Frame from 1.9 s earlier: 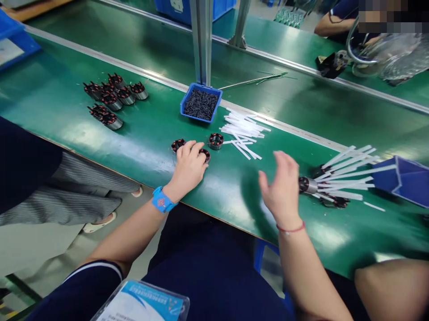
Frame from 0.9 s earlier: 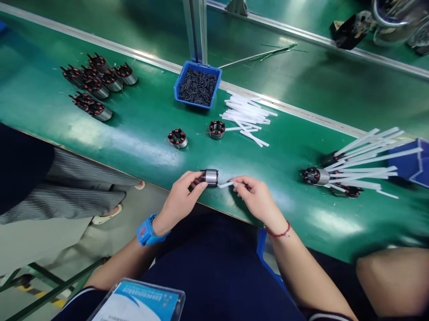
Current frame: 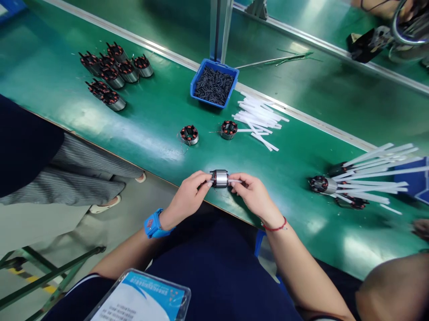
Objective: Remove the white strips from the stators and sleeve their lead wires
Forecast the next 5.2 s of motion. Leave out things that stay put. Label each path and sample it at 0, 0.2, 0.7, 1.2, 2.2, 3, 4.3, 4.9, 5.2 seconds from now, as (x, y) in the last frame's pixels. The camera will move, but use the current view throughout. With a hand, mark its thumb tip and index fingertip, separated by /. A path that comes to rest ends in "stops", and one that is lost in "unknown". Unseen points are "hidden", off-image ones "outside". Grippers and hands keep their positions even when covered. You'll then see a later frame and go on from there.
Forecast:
steel stator with copper windings: (220, 178) (221, 179) (223, 182) (227, 186) (227, 185) (228, 185) (230, 185) (242, 185) (239, 187)
stator with white strips sticking out: (322, 185) (322, 185) (322, 185) (322, 185) (322, 185) (312, 181) (328, 170) stops
white strip: (234, 181) (231, 180) hidden hidden (239, 198) (243, 199) (244, 197) (249, 199) (249, 201)
white strip: hidden hidden hidden hidden hidden (267, 139) (267, 139) (267, 139) (259, 136)
left hand: (210, 182)/(215, 183) (211, 182)/(215, 183) (213, 181)/(216, 183) (219, 186)/(221, 193) (226, 194)/(224, 189) (224, 193)/(223, 188) (227, 191)/(225, 187) (237, 191)/(237, 189) (235, 192)/(235, 190)
right hand: (231, 182)/(225, 181) (229, 180)/(229, 189) (233, 185)/(232, 185) (232, 191)/(236, 192) (251, 196)/(251, 195) (310, 186)/(320, 181) (330, 176)/(329, 167) (274, 165)/(270, 159) (267, 139)/(265, 142)

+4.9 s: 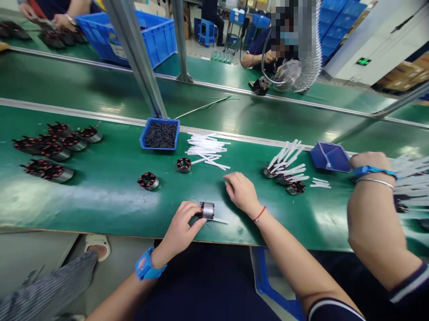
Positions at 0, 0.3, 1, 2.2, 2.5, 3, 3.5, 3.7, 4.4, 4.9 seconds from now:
steel stator with copper windings: (206, 210) (204, 213) (205, 215) (207, 222) (204, 220) (198, 223) (199, 218) (199, 217) (196, 222) (194, 225)
white strip: (217, 164) (210, 163) (215, 214) (216, 222) (217, 225) (210, 230) hidden hidden hidden hidden
white strip: hidden hidden (212, 165) (212, 165) (212, 165) (212, 165) (212, 165) (212, 165) (203, 164) (216, 221)
left hand: (203, 218)/(204, 215) (201, 219)/(202, 217) (200, 222)/(202, 215) (199, 224)/(202, 230) (195, 224)/(199, 230) (190, 230)/(196, 232) (199, 226)/(197, 223) (198, 226)/(197, 221) (195, 230)/(195, 230) (192, 235)/(192, 229)
right hand: (228, 182)/(224, 178) (217, 164)/(217, 166) (217, 216)/(215, 218) (213, 223)/(219, 226) (209, 228)/(215, 228) (206, 230)/(208, 234) (208, 227)/(207, 231) (211, 228)/(204, 229) (213, 168)/(213, 167) (229, 220)/(221, 223)

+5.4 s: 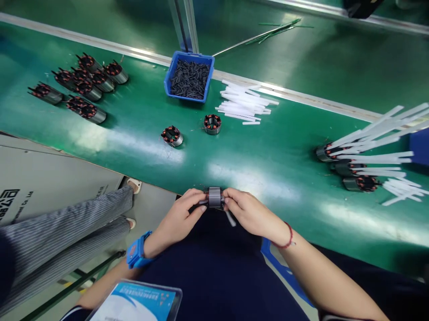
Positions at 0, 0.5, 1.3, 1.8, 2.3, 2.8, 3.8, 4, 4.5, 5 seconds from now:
steel stator with copper windings: (214, 198) (216, 199) (226, 188) (230, 174) (231, 170) (229, 171) (232, 172) (232, 175) (227, 176) (229, 173)
white strip: (224, 198) (230, 204) hidden hidden hidden hidden hidden hidden hidden hidden
white strip: hidden hidden hidden hidden (239, 117) (243, 128) (244, 175) hidden hidden hidden
left hand: (204, 205)/(212, 200) (205, 200)/(209, 207) (224, 194)/(223, 192) (227, 183)/(228, 180) (230, 177)/(231, 177) (227, 177)/(227, 175) (229, 179)/(229, 173) (221, 177)/(228, 177) (217, 178)/(221, 184) (228, 182)/(224, 179)
right hand: (226, 199)/(222, 206) (221, 207)/(223, 208) (239, 200)/(226, 195) (251, 137)/(246, 129) (248, 124)/(247, 124) (258, 136)/(252, 134) (248, 179)/(241, 180) (240, 180)/(234, 185) (233, 181)/(232, 183) (236, 185)/(228, 182)

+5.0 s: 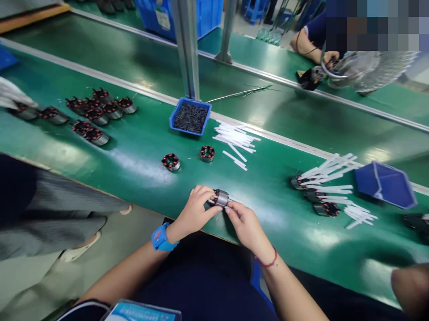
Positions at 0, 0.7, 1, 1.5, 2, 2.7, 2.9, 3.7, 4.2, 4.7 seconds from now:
white strip: (233, 158) (229, 156) (234, 160) (231, 198) hidden hidden hidden hidden hidden hidden
left hand: (219, 207)/(216, 204) (216, 202)/(215, 199) (214, 201)/(213, 200) (215, 202)/(215, 196) (209, 203)/(213, 206) (209, 202)/(211, 207) (205, 204)/(209, 209) (215, 204)/(213, 205) (216, 207)/(213, 205) (215, 209)/(213, 208)
right hand: (227, 210)/(220, 207) (236, 160)/(235, 159) (242, 168)/(239, 167) (235, 200)/(231, 202) (226, 208)/(225, 212) (219, 204)/(220, 205) (218, 205)/(219, 207) (229, 208)/(220, 202) (238, 214)/(223, 205) (245, 192)/(238, 193)

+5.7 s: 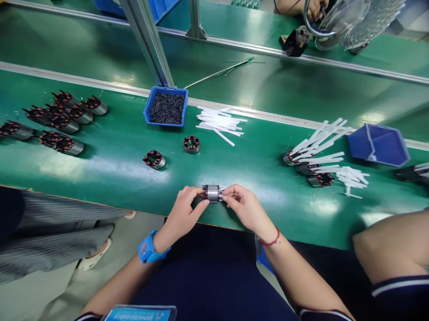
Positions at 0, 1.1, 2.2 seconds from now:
left hand: (206, 200)/(207, 196) (204, 199)/(206, 205) (207, 205)/(205, 202)
right hand: (225, 197)/(223, 196) (216, 201)/(217, 204) (219, 206)/(217, 210)

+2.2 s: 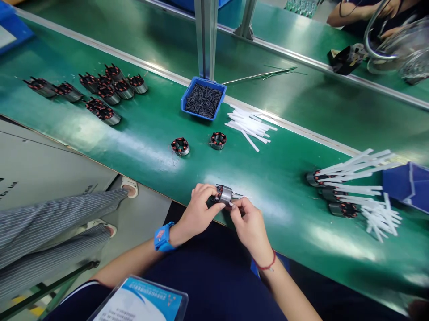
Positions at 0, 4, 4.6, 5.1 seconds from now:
steel stator with copper windings: (225, 195) (348, 230) (348, 230) hidden
left hand: (221, 202)/(220, 199) (163, 185)/(164, 167) (156, 178)/(158, 168) (161, 180)/(160, 170)
right hand: (233, 206)/(230, 210) (272, 228)/(266, 223) (272, 231)/(265, 223) unknown

